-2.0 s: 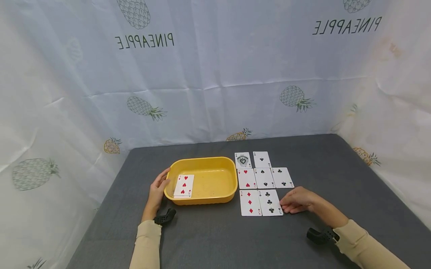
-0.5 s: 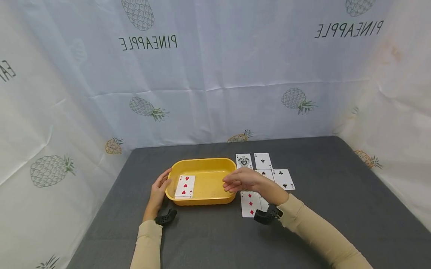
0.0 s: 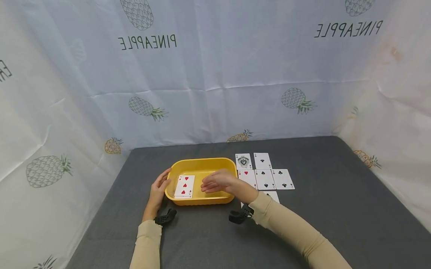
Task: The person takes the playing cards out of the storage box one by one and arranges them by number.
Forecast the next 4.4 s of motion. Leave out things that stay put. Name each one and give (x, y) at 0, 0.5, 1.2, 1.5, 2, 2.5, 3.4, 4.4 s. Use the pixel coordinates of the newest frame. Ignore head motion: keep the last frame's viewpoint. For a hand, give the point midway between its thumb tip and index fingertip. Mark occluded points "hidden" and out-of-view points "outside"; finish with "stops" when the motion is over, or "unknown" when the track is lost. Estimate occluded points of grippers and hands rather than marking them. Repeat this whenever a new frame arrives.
three of hearts playing card: (185, 185) (185, 185) (184, 185) (183, 184) (183, 183) (184, 184) (186, 181) (190, 176)
right hand: (203, 185) (192, 187) (193, 183) (192, 183) (186, 185) (188, 187) (191, 186) (196, 181)

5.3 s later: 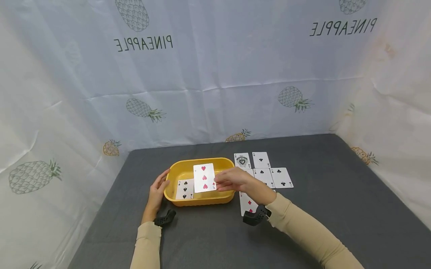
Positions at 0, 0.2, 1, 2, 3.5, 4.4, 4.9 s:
three of hearts playing card: (204, 178) (210, 177) (245, 179) (284, 194) (289, 201) stops
right hand: (213, 181) (220, 180) (255, 184) (295, 201) (284, 195) (213, 180) (197, 184)

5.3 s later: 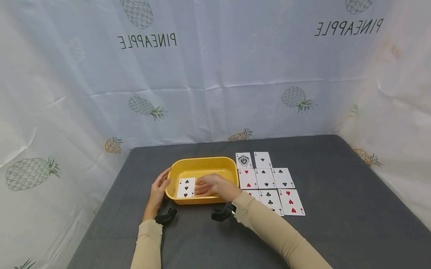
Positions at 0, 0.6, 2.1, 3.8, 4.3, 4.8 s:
three of spades playing card: (187, 188) (183, 187) hidden (284, 185) (310, 192) (311, 195)

